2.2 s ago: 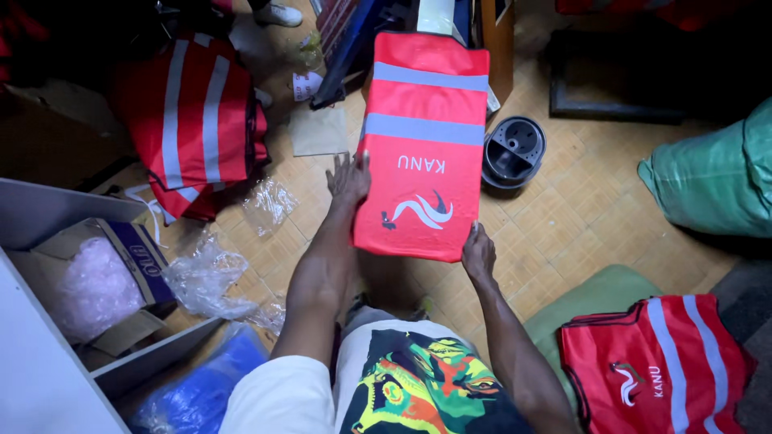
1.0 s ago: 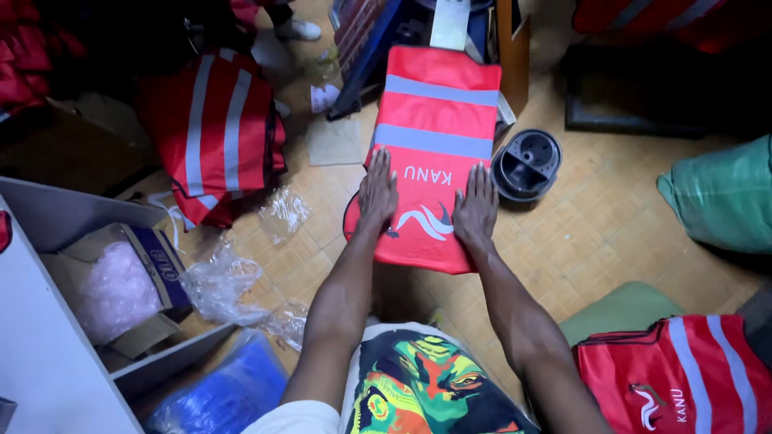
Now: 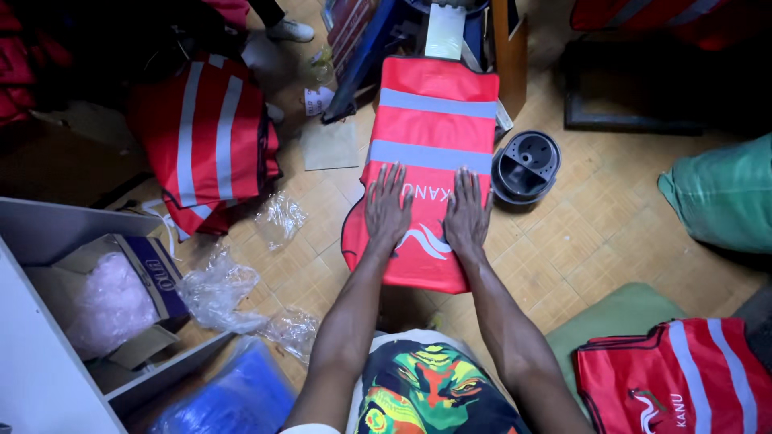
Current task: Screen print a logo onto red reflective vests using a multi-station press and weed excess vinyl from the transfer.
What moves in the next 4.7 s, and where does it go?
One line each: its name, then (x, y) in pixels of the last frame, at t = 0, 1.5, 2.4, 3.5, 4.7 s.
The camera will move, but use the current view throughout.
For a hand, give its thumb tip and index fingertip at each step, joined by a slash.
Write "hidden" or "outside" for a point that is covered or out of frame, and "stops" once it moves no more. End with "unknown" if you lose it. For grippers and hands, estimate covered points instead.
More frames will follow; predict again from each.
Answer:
red reflective vest with KANU logo: (428, 172) (426, 161) (409, 159) (393, 179) (420, 184)
left hand: (413, 190)/(404, 168) (408, 181)/(394, 157) (401, 176)/(389, 157) (388, 184)/(378, 163) (372, 271)/(374, 263)
right hand: (451, 194)/(457, 171) (454, 191)/(462, 170) (446, 191)/(456, 168) (441, 235)/(454, 209) (474, 299)/(470, 293)

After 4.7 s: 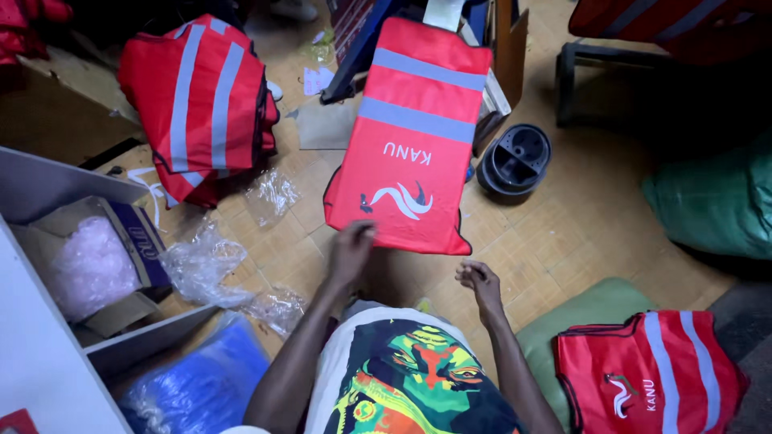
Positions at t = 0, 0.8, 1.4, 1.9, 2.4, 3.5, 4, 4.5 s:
red reflective vest with KANU logo: (415, 135) (415, 135) (447, 141) (443, 142) (442, 143) (440, 153) (435, 145) (441, 147)
left hand: (372, 230)/(375, 223) (410, 260)/(416, 253) (432, 257)/(431, 250) (433, 251)/(429, 248) (436, 254)/(430, 248) (391, 252)/(386, 246) (434, 261)/(445, 235) (421, 249)/(396, 192)
right hand: (468, 269)/(464, 264) (453, 263)/(459, 239) (464, 254)/(471, 241) (462, 267)/(460, 261) (455, 262)/(456, 261) (455, 274)/(469, 247) (428, 264)/(438, 238) (456, 262)/(496, 224)

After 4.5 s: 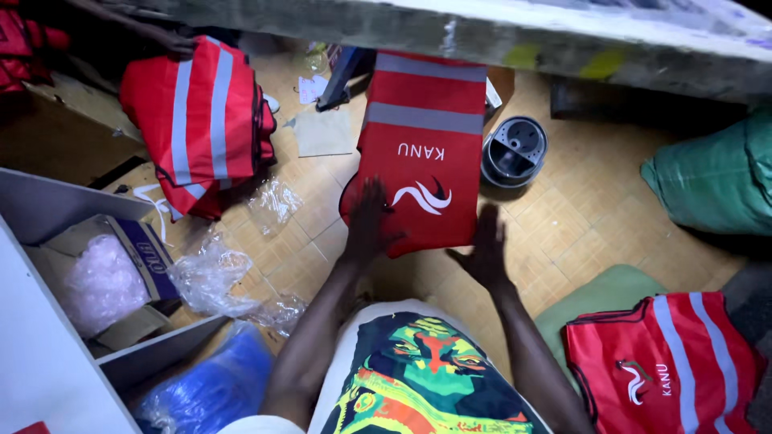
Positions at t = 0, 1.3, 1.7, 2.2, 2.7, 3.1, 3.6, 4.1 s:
left hand: (411, 238)/(383, 184) (404, 232)/(368, 174) (387, 229)/(350, 188) (335, 230)/(317, 215) (410, 218)/(367, 179) (359, 225)/(352, 234) (322, 231)/(314, 225) (407, 220)/(363, 180)
right hand: (447, 249)/(483, 209) (425, 244)/(452, 200) (438, 242)/(455, 210) (436, 242)/(458, 211) (436, 231)/(483, 194) (458, 238)/(468, 228) (491, 247)/(514, 227) (421, 227)/(458, 189)

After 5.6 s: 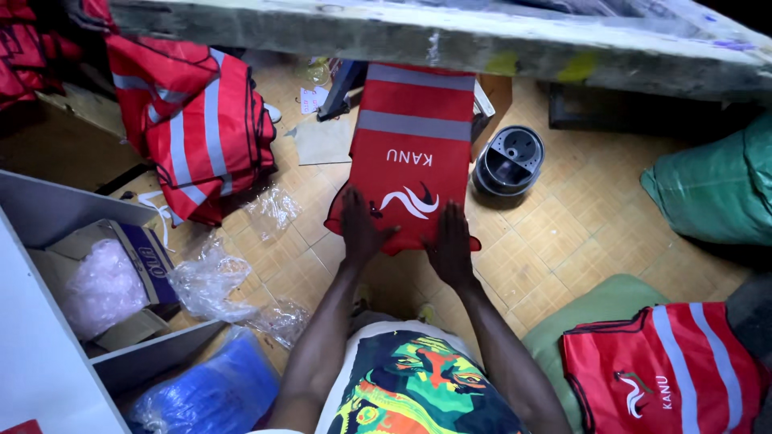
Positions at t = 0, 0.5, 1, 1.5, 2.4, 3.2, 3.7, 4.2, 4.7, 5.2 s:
red reflective vest with KANU logo: (411, 145) (412, 146) (419, 148) (406, 148) (244, 99) (244, 99) hidden hidden hidden hidden
red reflective vest with KANU logo: hidden hidden hidden hidden (665, 133) (665, 133) (665, 133) (421, 151) (422, 156) (419, 159)
left hand: (404, 230)/(357, 189) (396, 225)/(358, 189) (402, 225)/(367, 193) (388, 219)/(356, 192) (387, 246)/(389, 238) (417, 253)/(413, 252) (420, 248)/(410, 219) (379, 233)/(373, 215) (356, 222)/(351, 236) (327, 263)/(323, 259)
right hand: (421, 239)/(442, 209) (431, 253)/(448, 217) (455, 248)/(456, 221) (448, 244)/(446, 221) (431, 283)/(430, 272) (460, 266)/(459, 266) (436, 266)/(447, 236) (461, 247)/(464, 229) (475, 250)/(471, 248) (491, 279)/(498, 268)

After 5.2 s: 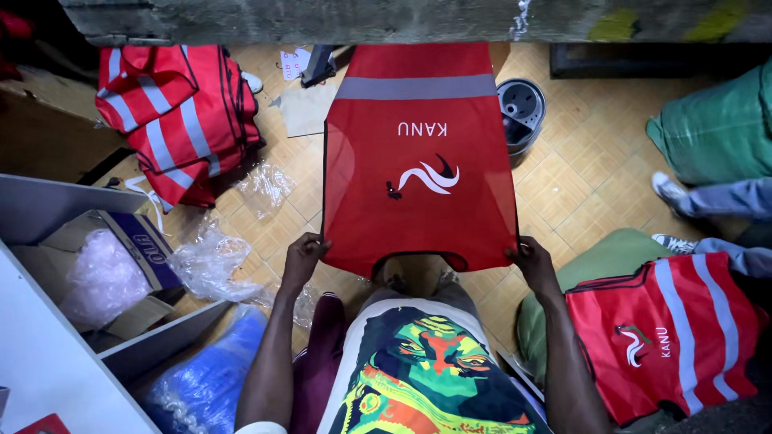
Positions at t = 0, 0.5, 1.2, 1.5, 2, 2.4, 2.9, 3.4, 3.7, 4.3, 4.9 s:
red reflective vest with KANU logo: (420, 127) (419, 119) (415, 140) (414, 160) (425, 163) (411, 139) (413, 125) (411, 117) (409, 119) (402, 119) (416, 113)
left hand: (330, 245)/(325, 241) (336, 212)/(318, 202) (398, 130)/(387, 112) (338, 121)/(320, 112) (351, 100)/(339, 92) (355, 114)/(348, 107) (359, 152)/(356, 168) (344, 203)/(341, 218) (333, 209)/(330, 228) (301, 236)/(296, 231) (413, 232)/(417, 224)
right hand: (502, 250)/(509, 238) (511, 215)/(520, 203) (435, 138)/(441, 123) (459, 132)/(466, 133) (465, 91)/(475, 90) (460, 100)/(474, 97) (469, 160)/(473, 160) (478, 197)/(477, 208) (484, 218)/(487, 226) (496, 241)/(491, 239) (491, 245)/(487, 241)

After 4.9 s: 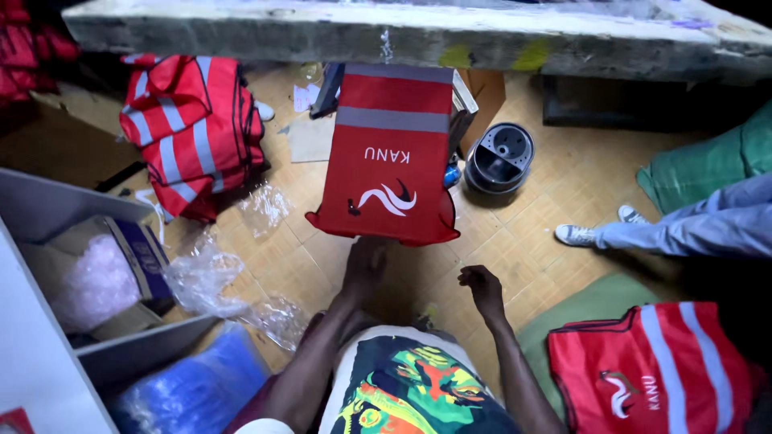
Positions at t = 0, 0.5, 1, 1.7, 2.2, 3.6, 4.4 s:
left hand: (387, 252)/(392, 245) (353, 230)/(339, 204) (345, 223)/(337, 204) (333, 222)/(329, 203) (334, 221)/(330, 203) (381, 155)/(359, 156) (359, 183)/(376, 187)
right hand: (466, 272)/(463, 268) (413, 257)/(427, 225) (433, 257)/(427, 227) (467, 280)/(470, 260) (409, 246)/(421, 216) (419, 257)/(431, 216) (420, 257)/(433, 216)

